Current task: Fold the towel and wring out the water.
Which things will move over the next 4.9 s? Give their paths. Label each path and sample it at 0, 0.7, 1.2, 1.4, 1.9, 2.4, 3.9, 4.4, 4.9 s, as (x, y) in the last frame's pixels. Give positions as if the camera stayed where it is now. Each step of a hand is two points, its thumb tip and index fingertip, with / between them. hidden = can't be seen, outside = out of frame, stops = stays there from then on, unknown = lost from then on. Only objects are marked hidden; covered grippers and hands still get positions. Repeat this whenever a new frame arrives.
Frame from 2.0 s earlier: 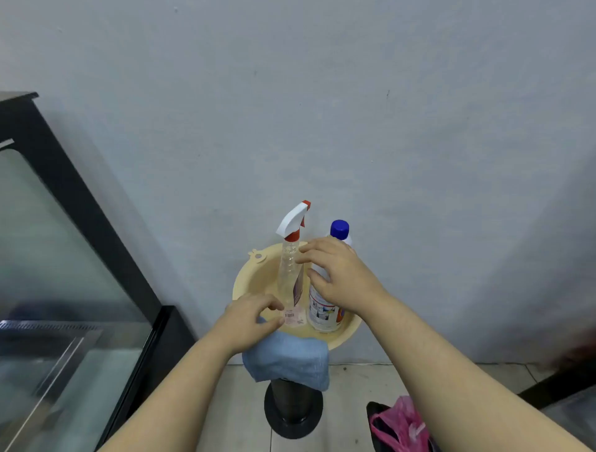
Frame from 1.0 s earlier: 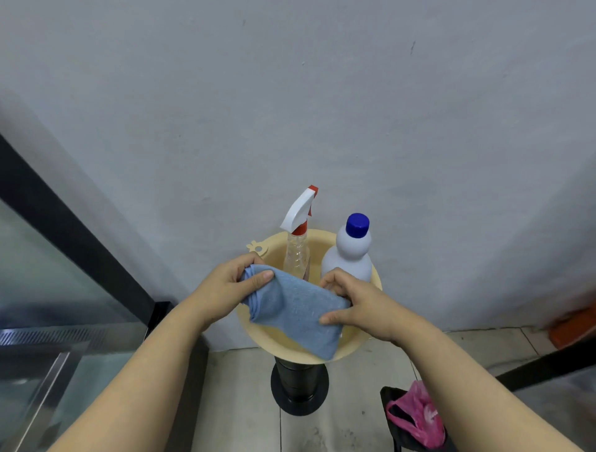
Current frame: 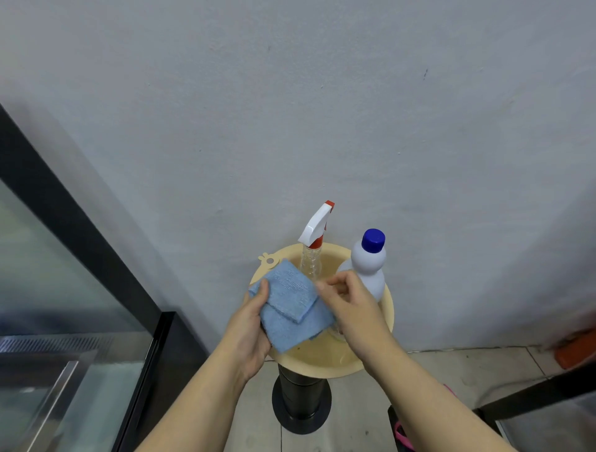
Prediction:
light blue towel: (293, 306) (311, 298) (315, 299) (310, 309) (316, 325) (326, 306) (310, 323) (310, 319) (266, 257)
left hand: (268, 279)/(283, 278) (295, 289)/(288, 280) (286, 303)/(284, 285) (271, 287)/(276, 294) (297, 331)/(285, 291) (275, 323)/(309, 282) (294, 296)/(305, 299) (295, 318)/(306, 313) (239, 273)/(230, 237)
right hand: (314, 281)/(320, 286) (324, 288)/(320, 275) (322, 296)/(316, 279) (335, 307)/(323, 295) (317, 334)/(318, 315) (313, 325)/(321, 326) (311, 353)/(322, 338) (320, 324)/(314, 318) (245, 289)/(264, 261)

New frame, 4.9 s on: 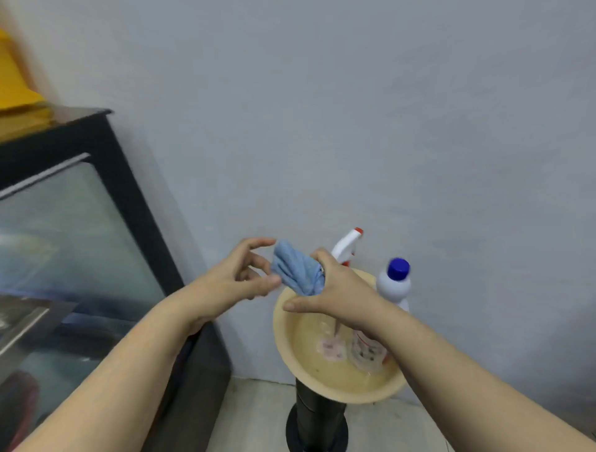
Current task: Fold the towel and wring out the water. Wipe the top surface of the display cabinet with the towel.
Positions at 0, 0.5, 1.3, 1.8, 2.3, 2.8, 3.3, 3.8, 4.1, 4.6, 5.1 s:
light blue towel: (300, 270) outside hidden hidden hidden hidden hidden hidden hidden hidden hidden
right hand: (278, 297)/(297, 275) outside unknown

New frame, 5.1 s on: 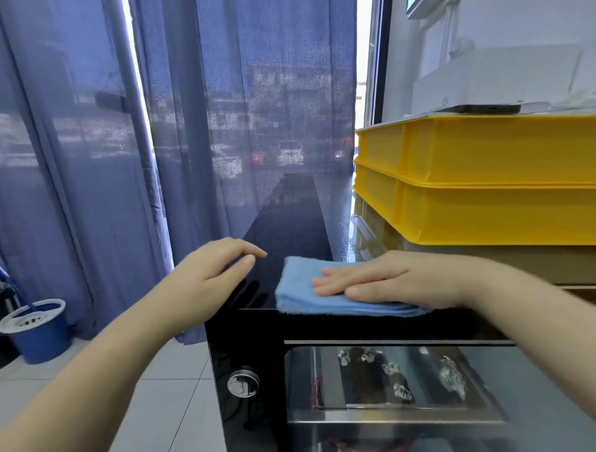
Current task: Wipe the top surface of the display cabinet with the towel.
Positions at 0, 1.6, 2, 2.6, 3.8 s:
light blue towel: (335, 289) outside outside (550, 280) (534, 282)
left hand: (252, 251)/(273, 252) outside unknown
right hand: (352, 293)/(319, 292) outside unknown

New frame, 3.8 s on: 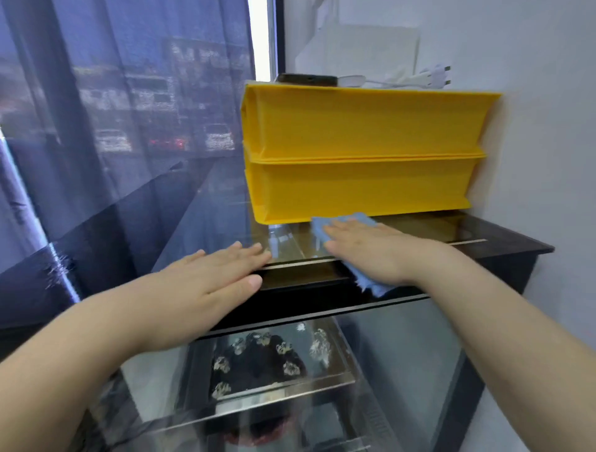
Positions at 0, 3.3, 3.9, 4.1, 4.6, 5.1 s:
light blue towel: (359, 252) (72, 260) (63, 273) (107, 247) (58, 255) (87, 255)
left hand: (260, 280)/(288, 256) (87, 220)/(120, 215) (114, 206)/(143, 201) (115, 207)/(144, 201) (120, 208)/(149, 202) (132, 192)/(158, 191)
right hand: (335, 246)/(325, 235) (65, 243)/(125, 237) (82, 252)/(126, 237) (99, 236)/(142, 227) (66, 237)/(111, 230) (105, 232)/(147, 224)

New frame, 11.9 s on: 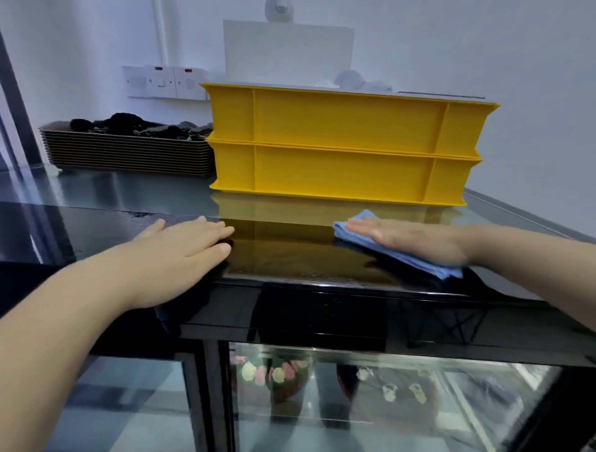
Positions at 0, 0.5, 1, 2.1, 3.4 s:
light blue towel: hidden hidden (188, 258) (69, 230) (146, 185)

